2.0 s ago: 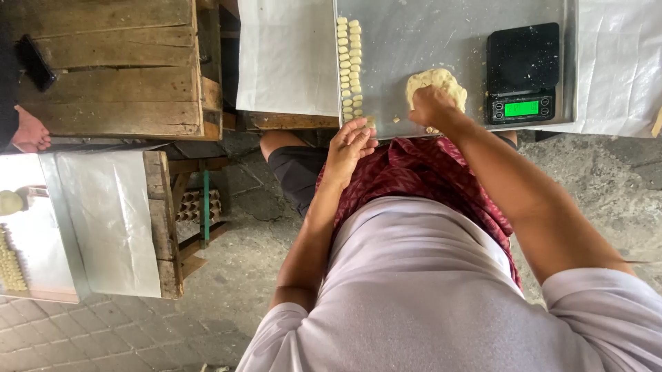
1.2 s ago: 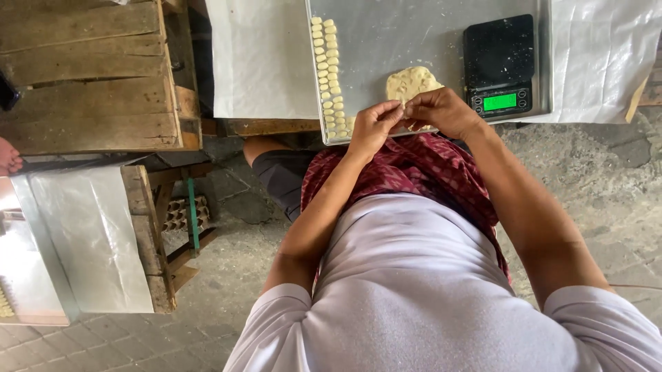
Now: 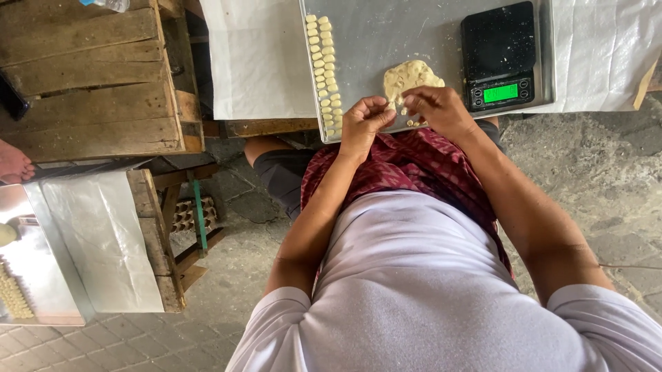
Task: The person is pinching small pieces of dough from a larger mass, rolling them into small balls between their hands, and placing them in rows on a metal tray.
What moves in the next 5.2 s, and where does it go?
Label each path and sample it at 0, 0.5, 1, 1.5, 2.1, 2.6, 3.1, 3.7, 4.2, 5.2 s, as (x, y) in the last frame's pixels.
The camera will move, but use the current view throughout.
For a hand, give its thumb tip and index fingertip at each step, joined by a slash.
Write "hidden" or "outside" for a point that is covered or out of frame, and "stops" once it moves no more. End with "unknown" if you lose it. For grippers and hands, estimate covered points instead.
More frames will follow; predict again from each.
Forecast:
small dough piece: (391, 105) (451, 73) (501, 48) (501, 48) (501, 48) (473, 51) (385, 104) (353, 110) (347, 111) hidden
left hand: (393, 110)/(385, 101) (403, 109)/(405, 90) (386, 109)/(389, 97) (378, 108)/(380, 98) (379, 108)/(382, 102) (380, 104)/(383, 100) (376, 98)/(377, 101) (354, 108)/(351, 91) (347, 111)/(345, 95) (371, 111)/(362, 85)
right hand: (407, 99)/(402, 98) (450, 72)/(457, 72) (525, 41)/(521, 34) (560, 50)/(557, 52) (509, 42)/(514, 38) (477, 56)/(478, 50) (398, 113)/(402, 92) (378, 116)/(380, 114) (373, 116)/(379, 113) (378, 109)/(372, 105)

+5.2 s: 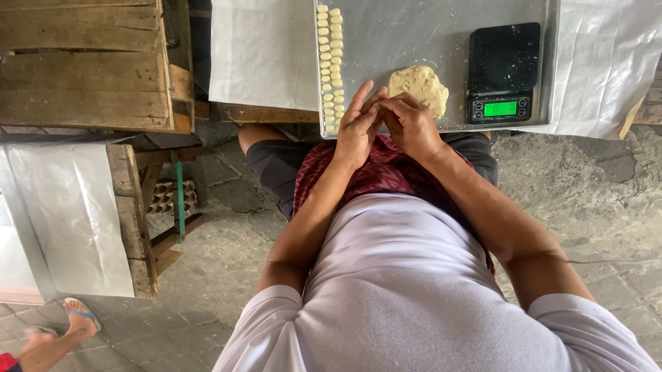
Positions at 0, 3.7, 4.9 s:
left hand: (375, 108)/(369, 81) (375, 116)/(402, 56) (416, 111)/(417, 87)
right hand: (383, 108)/(378, 103) (408, 100)/(431, 36) (407, 125)/(415, 103)

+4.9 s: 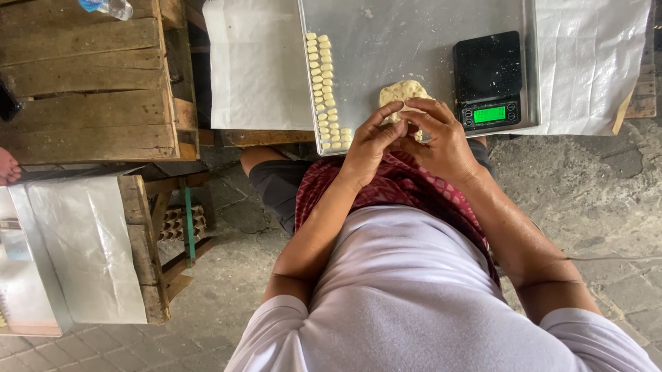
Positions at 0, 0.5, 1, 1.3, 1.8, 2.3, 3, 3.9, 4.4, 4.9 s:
small dough piece: (396, 117) (398, 118) (394, 120) (392, 120) (393, 138) (357, 120) (343, 127) stops
left hand: (401, 123)/(401, 100) (399, 127)/(397, 103) (402, 131)/(398, 108) (400, 132)/(394, 110) (391, 144)/(388, 130) (334, 124)/(333, 112) (319, 135)/(317, 123) (385, 129)/(382, 119) (384, 133)/(382, 123) (388, 136)/(385, 125)
right hand: (395, 137)/(400, 115) (395, 137)/(399, 118) (392, 136)/(397, 123) (390, 135)/(396, 124) (387, 143)/(387, 133) (364, 121)/(362, 114) (347, 123)/(346, 118) (425, 121)/(435, 111) (415, 130)/(420, 130) (406, 132)/(414, 132)

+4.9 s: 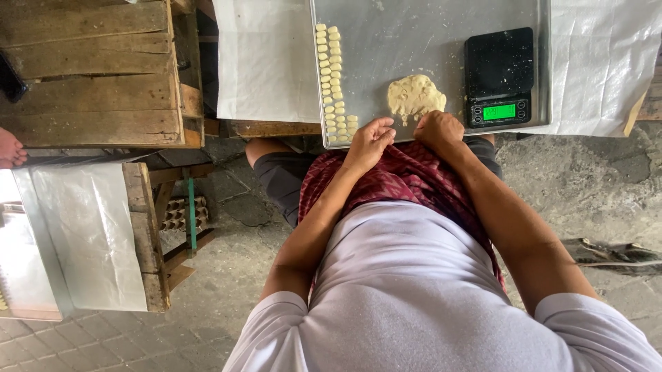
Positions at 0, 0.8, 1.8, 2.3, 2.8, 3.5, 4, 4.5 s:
left hand: (394, 131)/(392, 120) (404, 124)/(406, 120) (395, 123)/(395, 119) (397, 126)/(398, 120) (396, 127)/(400, 124) (415, 116)/(410, 106) (431, 113)/(435, 99) (433, 112)/(436, 99)
right hand: (412, 129)/(420, 129) (404, 121)/(404, 118) (422, 107)/(430, 108) (429, 111)/(439, 104) (422, 105)/(437, 82) (426, 123)/(444, 113) (439, 121)/(446, 113) (441, 124)/(444, 116)

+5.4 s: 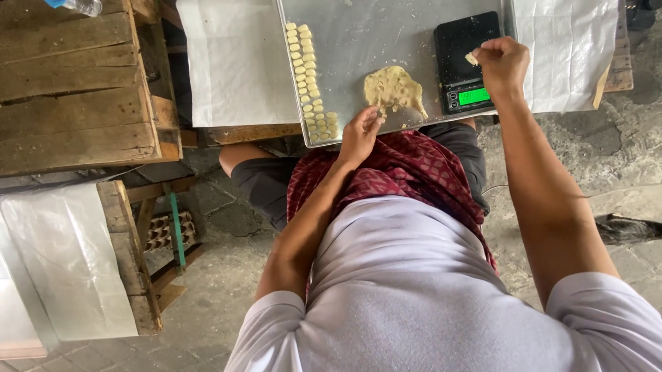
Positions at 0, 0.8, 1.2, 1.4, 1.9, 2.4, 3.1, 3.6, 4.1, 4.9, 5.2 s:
small dough piece: (472, 58) (470, 60) (470, 60) (471, 61) (469, 65) (420, 82) hidden hidden hidden (403, 71) hidden
left hand: (382, 120)/(379, 107) (383, 128)/(383, 120) (382, 129)/(383, 122) (383, 129)/(383, 121) (383, 129)/(384, 121) (376, 109)/(380, 107) (366, 122)/(360, 77) (379, 100)/(397, 58) (396, 121)/(391, 71) (389, 98)/(391, 46) (402, 99)/(407, 43)
right hand: (476, 50)/(480, 46) (521, 98)/(520, 93) (493, 66)/(494, 64) (474, 60)/(480, 55) (473, 67)/(473, 54) (427, 88)/(423, 85) (363, 94)/(363, 57) (397, 109)/(397, 55) (408, 100)/(400, 61) (429, 59)/(418, 7) (429, 57)/(419, 5)

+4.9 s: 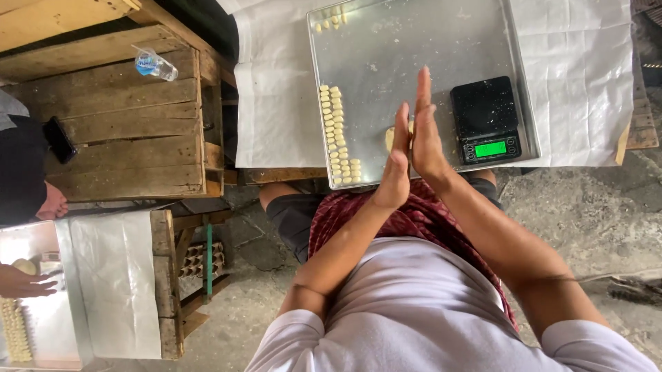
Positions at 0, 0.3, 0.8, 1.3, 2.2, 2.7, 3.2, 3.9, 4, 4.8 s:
small dough piece: (411, 126) hidden hidden hidden hidden hidden hidden (396, 163) (403, 152) (387, 156)
left hand: (397, 148)/(401, 106) (409, 149)/(415, 104) (395, 139)/(394, 95) (387, 134)/(389, 101) (382, 148)/(388, 97) (405, 131)/(392, 102) (371, 136)/(389, 100) (366, 127)/(404, 120) (376, 131)/(407, 127) (386, 160)/(381, 139)
right hand: (432, 117)/(424, 76) (432, 115)/(424, 75) (427, 121)/(419, 82) (420, 108)/(410, 75) (408, 119)/(416, 80) (413, 109)/(420, 72) (407, 122)/(415, 82) (394, 172)/(396, 155) (400, 162)/(404, 148) (386, 164)/(383, 156)

